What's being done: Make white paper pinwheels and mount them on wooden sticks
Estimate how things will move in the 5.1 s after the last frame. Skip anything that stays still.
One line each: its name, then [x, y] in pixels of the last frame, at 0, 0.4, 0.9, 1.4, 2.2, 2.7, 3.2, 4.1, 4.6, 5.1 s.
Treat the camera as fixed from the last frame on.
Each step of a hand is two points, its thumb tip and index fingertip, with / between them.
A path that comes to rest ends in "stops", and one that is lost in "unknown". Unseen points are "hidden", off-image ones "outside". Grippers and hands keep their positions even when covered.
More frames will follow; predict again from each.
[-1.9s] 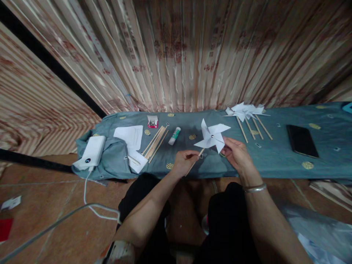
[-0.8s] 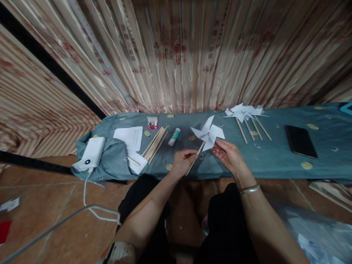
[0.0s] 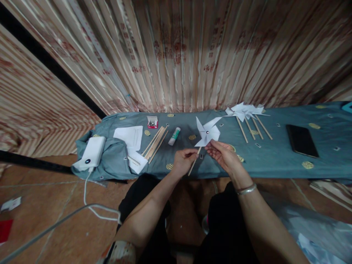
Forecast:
white paper pinwheel on wooden stick: [207, 134] [207, 134] [209, 137] [214, 140] [209, 135] [198, 123] [216, 108] [228, 115] stops
left hand: [199, 155]/[200, 153] [199, 155]/[200, 152] [201, 157]/[201, 155] [204, 160]/[204, 158] [203, 156]/[203, 154] [199, 144]/[197, 142] [195, 141]/[193, 136] [192, 148]/[193, 146] unknown
right hand: [210, 140]/[209, 144] [210, 142]/[207, 147] [236, 133]/[235, 136] [224, 136]/[224, 137] [219, 138]/[216, 140] [196, 155]/[197, 158] [215, 135]/[218, 141] [222, 133]/[224, 135] [193, 146]/[195, 138] [193, 146]/[194, 139]

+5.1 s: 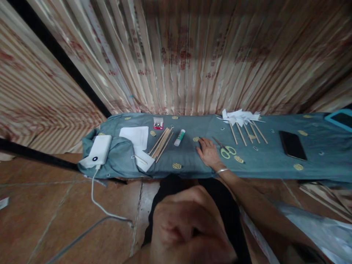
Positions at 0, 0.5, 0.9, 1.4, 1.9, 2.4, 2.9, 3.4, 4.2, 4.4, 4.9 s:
white paper square: [136, 136] [136, 136] [136, 136] [136, 136] [136, 136] [136, 138] [182, 143] [199, 158] stops
left hand: [232, 231]/[224, 240] [152, 152]/[153, 149] [137, 148]/[139, 141] [137, 147]/[138, 141] [135, 145]/[136, 148] [137, 142]/[139, 144] [186, 153]/[186, 155] [193, 166]/[196, 160] [188, 164]/[191, 164] [189, 163]/[191, 164] [194, 163]/[194, 164]
right hand: [197, 148]/[198, 141] [197, 148]/[198, 141] [198, 149]/[199, 142] [197, 149]/[199, 142] [197, 149]/[199, 142] [197, 149]/[199, 142] [198, 152]/[201, 139] [203, 163]/[202, 165] [209, 166]/[204, 163] [203, 164]/[200, 159] [205, 163]/[203, 164]

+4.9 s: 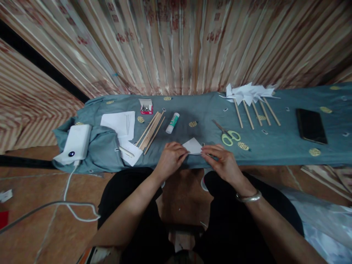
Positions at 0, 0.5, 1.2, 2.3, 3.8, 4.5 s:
left hand: [188, 154]/[189, 154] [187, 153]/[189, 149] [187, 151]/[189, 149] [193, 165]/[198, 154] [192, 165]/[196, 151] [176, 174]/[183, 158]
right hand: [202, 154]/[199, 155] [203, 146]/[199, 147] [206, 150]/[201, 148] [200, 142]/[199, 145] [197, 144]/[200, 138] [213, 148]/[211, 139]

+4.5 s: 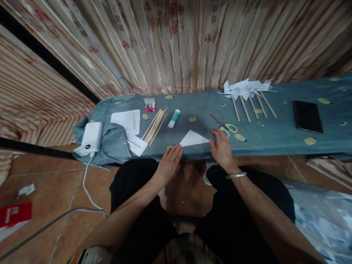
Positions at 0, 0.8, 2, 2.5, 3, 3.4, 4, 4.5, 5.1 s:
white paper square: [193, 139] [195, 132] [203, 138] [203, 138] [200, 141] [197, 139] [197, 138] stops
left hand: [178, 163]/[183, 150] [189, 150]/[187, 135] [200, 138]/[194, 127] [195, 147]/[205, 144] [196, 149]/[200, 148] [190, 143]/[193, 140] [191, 141]/[192, 132] [202, 154]/[203, 141] [202, 154]/[202, 140]
right hand: [211, 140]/[209, 132] [208, 135]/[208, 136] [208, 139]/[211, 128] [213, 142]/[205, 136] [208, 148]/[204, 147] [205, 139]/[203, 142] [203, 136]/[202, 138] stops

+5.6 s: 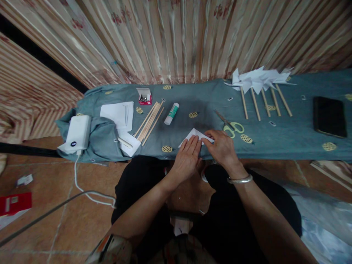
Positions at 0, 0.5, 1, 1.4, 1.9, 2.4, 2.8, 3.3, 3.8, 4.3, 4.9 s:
white paper square: [195, 136] [198, 137] [196, 138] [196, 138] [190, 133] [190, 143] [181, 127] [174, 114] [174, 106] [167, 101] [178, 102]
green-handled scissors: [228, 125] [228, 125] [228, 125] [228, 125] [228, 125] [228, 125] [227, 125] [226, 124] [202, 124] [184, 143] [186, 140]
left hand: [200, 157]/[201, 141] [194, 158]/[198, 143] [179, 162]/[182, 147] [179, 163]/[181, 148] [173, 144]/[170, 134] [183, 148]/[185, 148] [180, 133]/[177, 132] [171, 120]/[170, 120] [176, 114]/[173, 114] [169, 109]/[167, 108] [178, 113]/[177, 113]
right hand: [203, 138]/[203, 136] [211, 142]/[208, 133] [220, 142]/[213, 135] [213, 142]/[209, 139] [208, 139]/[204, 139] [205, 137]/[201, 136] [216, 119]/[216, 110] [228, 130]/[230, 127] [201, 128]/[204, 123] [178, 150]/[175, 142] [180, 146]/[176, 141]

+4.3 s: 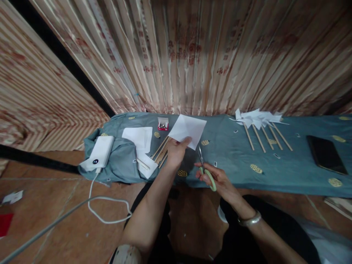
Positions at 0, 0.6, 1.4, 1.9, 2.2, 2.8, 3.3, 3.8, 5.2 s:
white paper square: [188, 131] [197, 132] [197, 132] [197, 133] [197, 133] [197, 133] [200, 134] [202, 135] [203, 137]
left hand: [192, 138]/[189, 137] [198, 141]/[197, 141] [199, 142]/[197, 142] [199, 143]/[196, 145] [199, 143]/[197, 145] [199, 144]/[197, 147] [200, 145]/[198, 148] [202, 147]/[201, 148] [203, 148]/[202, 150]
right hand: [200, 175]/[194, 167] [202, 172]/[195, 166] [201, 171]/[195, 166] [202, 171]/[195, 166] [203, 171]/[196, 167] [201, 173]/[195, 168] [202, 172]/[198, 167] [203, 171]/[199, 166] [204, 169]/[201, 167]

